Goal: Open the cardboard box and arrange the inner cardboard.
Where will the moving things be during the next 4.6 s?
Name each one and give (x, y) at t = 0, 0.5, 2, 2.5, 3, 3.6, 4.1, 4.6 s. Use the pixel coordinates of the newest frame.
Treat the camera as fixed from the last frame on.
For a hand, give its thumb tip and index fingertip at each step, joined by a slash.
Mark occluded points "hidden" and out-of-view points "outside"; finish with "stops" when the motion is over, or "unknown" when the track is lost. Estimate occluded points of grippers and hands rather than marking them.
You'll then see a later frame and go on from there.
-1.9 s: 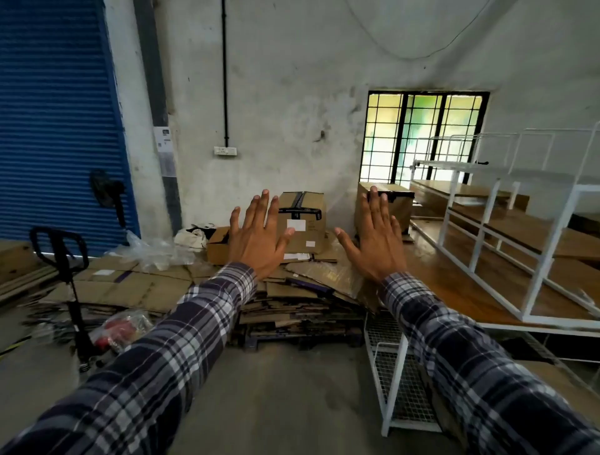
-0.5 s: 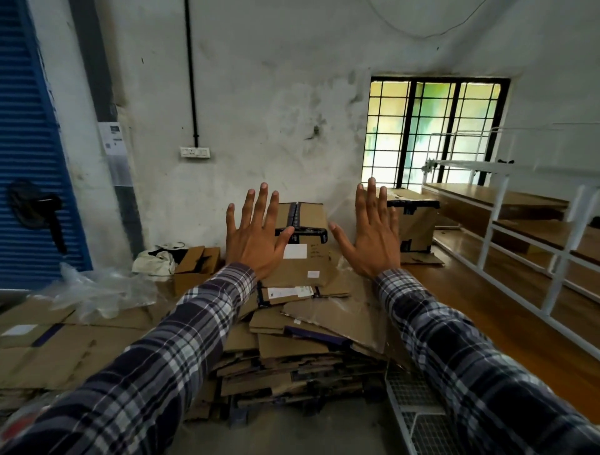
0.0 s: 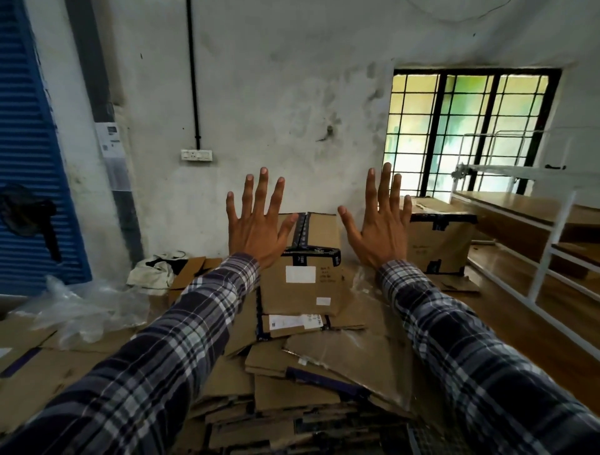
cardboard box with black tape and white labels: (302, 263) (302, 263) (302, 263) (302, 258) (301, 251) (301, 248) (303, 259) (303, 260)
left hand: (293, 214)/(277, 179) (291, 205)/(279, 181) (301, 223)/(294, 208) (301, 236)/(289, 222) (295, 218)/(291, 211) (255, 217)/(256, 210) (266, 250)/(260, 236) (267, 249)/(267, 240)
right hand: (343, 208)/(376, 171) (326, 203)/(348, 177) (306, 219)/(321, 207) (299, 234)/(317, 225) (308, 214)/(314, 204) (331, 223)/(337, 214) (327, 252)/(340, 238) (337, 251)/(341, 242)

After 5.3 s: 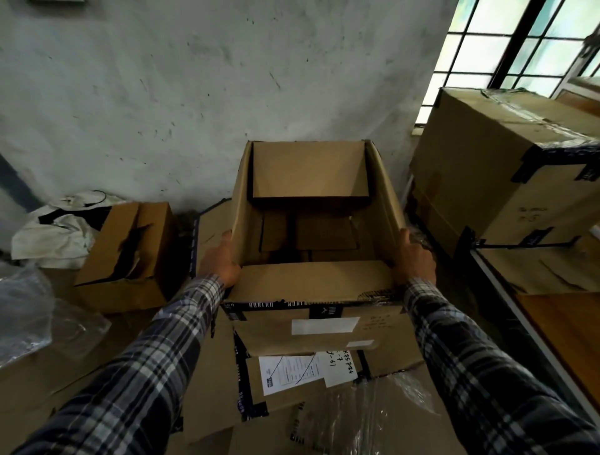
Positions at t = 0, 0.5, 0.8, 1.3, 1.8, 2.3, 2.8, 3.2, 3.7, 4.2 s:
cardboard box with black tape and white labels: (314, 249) (313, 250) (312, 248) (317, 241) (320, 241) (323, 231) (322, 215) stops
left hand: (237, 264)/(230, 230) (235, 262)/(228, 229) (236, 263)/(227, 229) (273, 222)/(276, 189) (292, 216)/(296, 206) (295, 182)/(303, 158) (279, 121)/(296, 96) (266, 116)/(284, 96) (269, 117)/(286, 94) (271, 117)/(286, 94)
right hand: (403, 256)/(408, 231) (403, 255)/(406, 232) (404, 254)/(408, 230) (383, 213)/(389, 200) (382, 190)/(386, 173) (387, 194)/(387, 175) (383, 199)/(386, 178) stops

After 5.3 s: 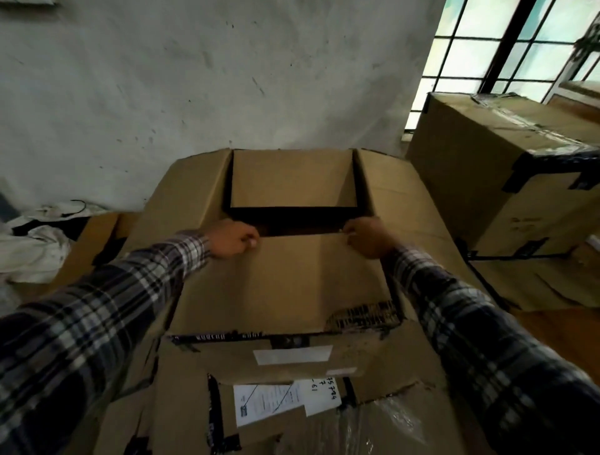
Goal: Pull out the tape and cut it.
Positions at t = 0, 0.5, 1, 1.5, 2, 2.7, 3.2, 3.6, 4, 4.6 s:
cardboard box with black tape and white labels: (292, 267) (281, 296) (269, 319) (266, 334) (283, 321) (284, 314) (279, 315) stops
left hand: (254, 240)/(256, 242) (231, 210)/(230, 205) (186, 226)/(181, 207) (284, 245)/(260, 219) (310, 215)/(292, 222) (300, 211)/(278, 220) (293, 214)/(273, 221) (298, 212)/(285, 193) (297, 215)/(282, 215) (291, 218)/(271, 224)
right hand: (349, 238)/(348, 239) (386, 242)/(382, 239) (391, 279)/(383, 273) (380, 271)/(375, 263) (383, 341)/(403, 299) (357, 366)/(363, 310) (326, 360)/(341, 319) (387, 358)/(399, 310) (315, 359)/(339, 327) (314, 373)/(319, 322)

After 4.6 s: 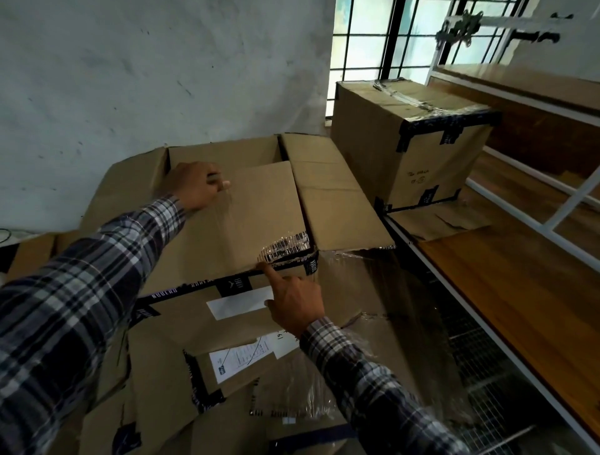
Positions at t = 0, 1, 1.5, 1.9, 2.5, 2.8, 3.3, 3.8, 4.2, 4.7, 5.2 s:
cardboard box with black tape and white labels: (230, 249) (227, 249) (226, 251) (219, 256) (212, 261) (226, 271) (347, 286) hidden hidden hidden hidden
left hand: (228, 183)/(212, 190) (226, 185)/(214, 190) (226, 183)/(213, 182) (227, 182)/(215, 175) (235, 188)/(224, 177) (271, 213)/(268, 178) (537, 332)/(528, 304) outside outside outside outside
right hand: (267, 297)/(263, 258) (263, 295)/(257, 259) (303, 287)/(304, 247) (268, 298)/(279, 264) (322, 306)/(334, 256) (361, 326)/(382, 277) (596, 405)/outside outside outside outside outside

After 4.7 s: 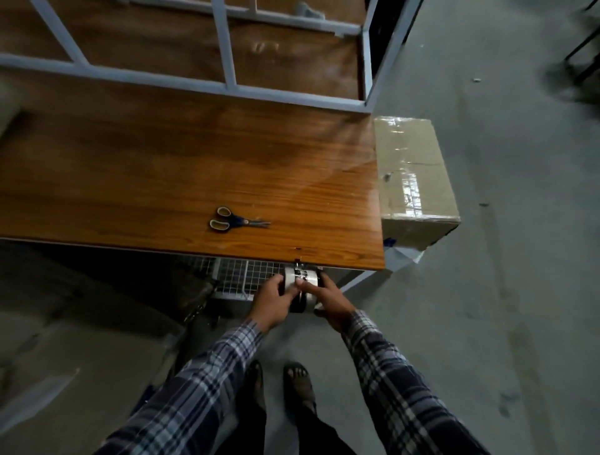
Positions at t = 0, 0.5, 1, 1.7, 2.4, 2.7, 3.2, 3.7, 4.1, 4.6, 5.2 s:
roll of printed packing tape: (301, 289) (308, 277) (312, 287) (314, 292) (314, 289) (310, 292) (309, 302) (297, 299) (298, 285) stops
left hand: (299, 282)/(297, 286) (301, 271)/(303, 272) (314, 239)/(299, 225) (317, 242)/(318, 246) (324, 201)/(322, 204) (326, 205)/(322, 208) (318, 209)/(313, 209) (312, 208)/(309, 206) (314, 201)/(313, 198) (310, 208)/(310, 207) (310, 209)/(308, 208)
right hand: (293, 276)/(305, 271) (305, 267)/(309, 254) (310, 275)/(314, 242) (308, 298)/(316, 257) (310, 279)/(317, 252) (305, 299)/(315, 260) (304, 298)/(309, 279) (294, 290)/(297, 289) (297, 274)/(301, 276) (297, 273)/(298, 280) (289, 254)/(303, 271)

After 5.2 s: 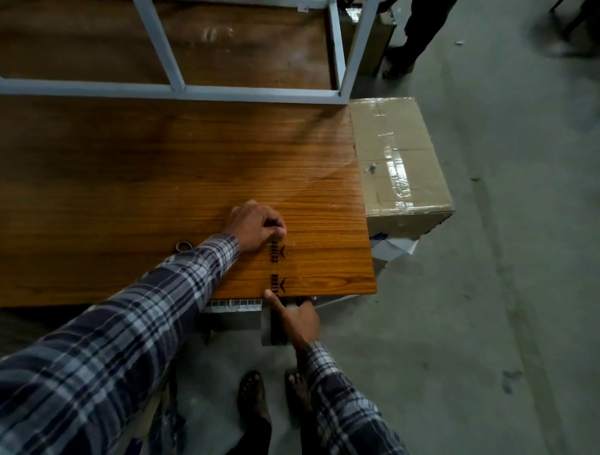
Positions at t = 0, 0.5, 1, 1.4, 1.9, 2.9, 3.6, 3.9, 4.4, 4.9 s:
black-handled scissors: (189, 248) (189, 248) hidden hidden hidden (199, 260) (196, 273) (177, 296) (198, 292) (222, 293)
left hand: (285, 231)/(283, 230) (283, 232)/(281, 232) (284, 232)/(283, 232) (285, 229)/(283, 229) (286, 223)/(282, 221) (190, 247)/(194, 239) (182, 283)/(183, 262) (164, 299)/(170, 271) (183, 298)/(192, 263) (210, 301)/(212, 276)
right hand: (265, 291)/(285, 302) (274, 291)/(295, 300) (292, 287)/(310, 295) (291, 265)/(326, 248) (274, 236)/(294, 215) (275, 230)/(282, 221) (274, 230)/(281, 218) (276, 232)/(280, 217) (279, 237)/(277, 216) (280, 237)/(278, 217)

